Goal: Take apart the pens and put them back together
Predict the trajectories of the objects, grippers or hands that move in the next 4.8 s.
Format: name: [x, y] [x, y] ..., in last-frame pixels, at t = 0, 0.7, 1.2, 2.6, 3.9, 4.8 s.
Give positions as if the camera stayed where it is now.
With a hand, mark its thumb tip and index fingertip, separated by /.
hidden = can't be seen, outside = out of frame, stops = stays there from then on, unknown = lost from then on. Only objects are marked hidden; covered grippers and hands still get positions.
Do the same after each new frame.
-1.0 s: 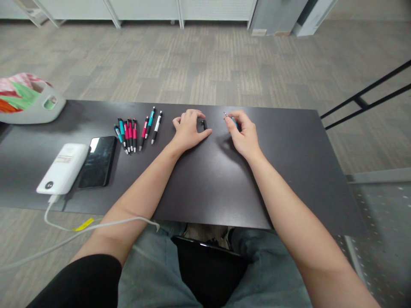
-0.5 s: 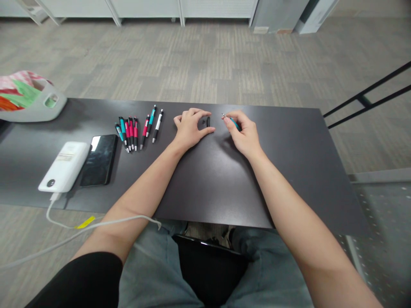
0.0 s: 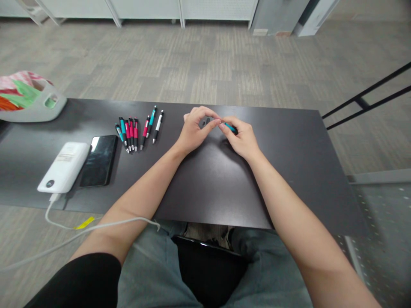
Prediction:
teal pen barrel: [230, 127] [236, 123] [235, 125] hidden [239, 117] [239, 121]
white ink refill: [226, 116] [226, 112] [223, 115] [221, 105] [219, 125] [218, 125]
small pen spring: [219, 116] [213, 116] hidden [214, 126] stops
left hand: [222, 119]/[217, 122] [216, 119]/[213, 115] [215, 127]/[218, 116] [215, 106]/[210, 109] [214, 125]/[217, 121] [204, 116]/[206, 117]
right hand: [213, 125]/[215, 127] [220, 114]/[223, 122] [217, 115]/[221, 124] [233, 104]/[230, 109] [230, 114]/[229, 114] [228, 123]/[232, 122]

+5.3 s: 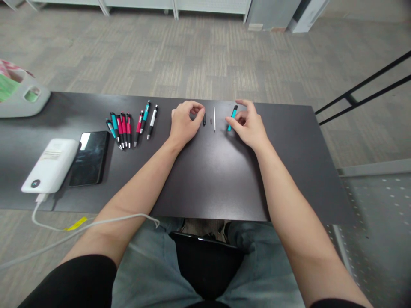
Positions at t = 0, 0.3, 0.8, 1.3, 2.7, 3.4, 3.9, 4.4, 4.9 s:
teal pen barrel: [232, 118] [228, 126] [227, 125] [221, 120] [228, 118] [220, 111] [196, 100] [199, 98] [200, 100]
white ink refill: [215, 119] [215, 119] [215, 119] [215, 119] [215, 119] [215, 119] [217, 116] [226, 115] [224, 116]
left hand: [200, 111]/[202, 111] [200, 110]/[201, 111] [199, 107]/[200, 110] [199, 109]/[200, 111] [209, 122]/[210, 120] [220, 112]/[216, 113] [209, 95]/[205, 93] [206, 101]/[203, 102] [205, 104]/[204, 102]
right hand: [220, 117]/[227, 107] [219, 122]/[221, 119] [226, 136]/[224, 126] [221, 129]/[216, 122] [230, 122]/[235, 122] [214, 115]/[220, 102] [219, 128]/[216, 126] [233, 117]/[235, 123] [231, 117]/[234, 122]

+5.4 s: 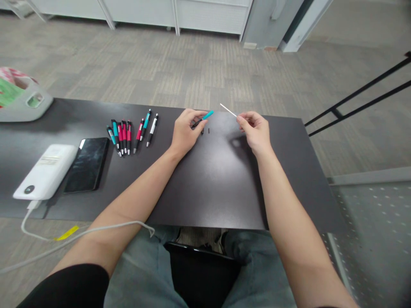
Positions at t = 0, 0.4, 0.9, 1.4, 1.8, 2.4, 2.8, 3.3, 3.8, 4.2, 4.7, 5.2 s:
teal pen barrel: [204, 118] [203, 120] [213, 129] [217, 129] [217, 131] [195, 105] [199, 107] [201, 111] [209, 126] stops
white ink refill: [229, 110] [222, 121] [232, 120] [232, 120] [232, 120] [195, 90] [201, 95] [207, 98] [223, 118] [225, 121] stops
small pen spring: [209, 131] [209, 131] [209, 131] [209, 131] [209, 131] [209, 131] [209, 134] [221, 126] [234, 116] [231, 119] stops
left hand: [205, 121]/[207, 116] [203, 122]/[207, 117] [216, 131]/[217, 130] [216, 133]/[219, 131] [219, 134]/[219, 134] [203, 105]/[201, 105] [200, 109]/[198, 109] [204, 112]/[201, 113] [213, 127]/[212, 127] [211, 129]/[214, 128] stops
right hand: [231, 116]/[239, 120] [224, 124]/[232, 126] [221, 123]/[232, 122] [220, 121]/[231, 122] [218, 121]/[227, 123] [207, 138]/[208, 130] [208, 140]/[205, 138] [211, 135]/[217, 139] [229, 113]/[233, 114] [227, 117]/[234, 112] [225, 120]/[233, 114] [224, 121]/[233, 114]

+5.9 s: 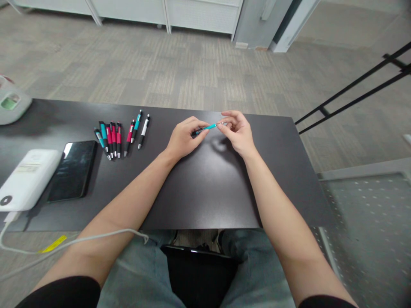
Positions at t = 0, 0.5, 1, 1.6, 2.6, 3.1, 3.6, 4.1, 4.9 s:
teal pen barrel: [205, 129] [180, 113] [191, 123] [201, 125] [204, 127] stops
white ink refill: [220, 124] [181, 101] [200, 118] [211, 118] [215, 122] [215, 122] hidden hidden hidden
black pen grip section: [196, 129] [196, 129] [197, 128] [226, 121] [223, 119] [223, 119] [217, 121] [218, 123] [221, 127]
small pen spring: [220, 124] [181, 101] [200, 118] [211, 118] hidden hidden hidden hidden hidden
left hand: [208, 131]/[209, 132] [191, 117]/[186, 114] [205, 133]/[195, 125] [205, 129]/[203, 122] [204, 129]/[203, 127] [205, 129]/[204, 128] [204, 128]/[204, 127] [207, 127]/[205, 127] [209, 131]/[208, 131]
right hand: [210, 124]/[221, 116] [206, 132]/[214, 125] [206, 133]/[214, 127] [224, 110]/[230, 112] [225, 112]/[231, 115] [222, 109]/[231, 115] [217, 116]/[226, 120] [215, 115]/[228, 122] [219, 115]/[227, 131]

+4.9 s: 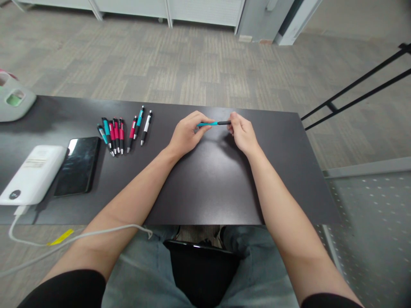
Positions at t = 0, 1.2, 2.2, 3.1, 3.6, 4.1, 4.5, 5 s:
teal pen barrel: [207, 124] [208, 125] [209, 123] [211, 127] [215, 128] [229, 122] [226, 126] [226, 127]
black pen grip section: [224, 123] [222, 123] [222, 122] [223, 121] [236, 114] [220, 113] [213, 120] [213, 122]
silver pen tip: hidden hidden hidden hidden [194, 124] [201, 120] [206, 116] [207, 121]
left hand: [212, 127]/[210, 127] [212, 126]/[210, 127] [211, 124]/[210, 127] [216, 128]/[212, 132] [199, 109]/[197, 113] [201, 116]/[196, 118] [213, 114]/[203, 115] [213, 118]/[202, 119]
right hand: [222, 111]/[230, 127] [220, 115]/[229, 128] [216, 114]/[232, 128] [219, 108]/[227, 125] [209, 116]/[224, 121] [212, 112]/[220, 122] [210, 125]/[216, 126] [210, 128]/[214, 125]

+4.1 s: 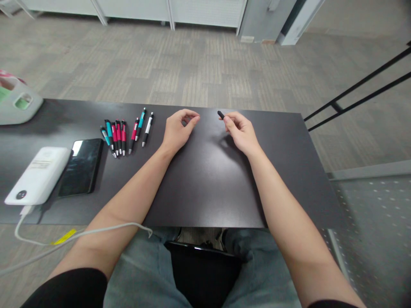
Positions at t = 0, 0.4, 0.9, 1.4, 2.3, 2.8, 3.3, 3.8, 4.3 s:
teal pen barrel: [229, 123] [227, 128] [226, 128] [226, 128] [227, 129] [227, 129] [225, 128] [227, 126] [247, 113]
black pen grip section: [221, 115] [213, 121] [214, 123] [212, 122] [212, 123] [212, 125] [211, 123] [212, 120] [263, 92]
silver pen tip: [202, 121] [207, 117] [208, 122] [205, 119] [205, 121] [206, 120] [206, 119] [206, 118] [270, 83]
left hand: [201, 117]/[197, 120] [214, 115]/[204, 117] [213, 119]/[203, 121] [212, 121]/[201, 117] [212, 114]/[203, 122] [213, 118]/[203, 124] [214, 114]/[202, 123] [214, 115]/[205, 116] [207, 123]/[200, 116]
right hand: [213, 113]/[220, 123] [210, 126]/[216, 127] [211, 129]/[215, 126] [211, 128]/[215, 126] [213, 127]/[217, 129] [211, 125]/[217, 134] [211, 126]/[218, 130] [213, 126]/[220, 127] [240, 100]/[235, 104]

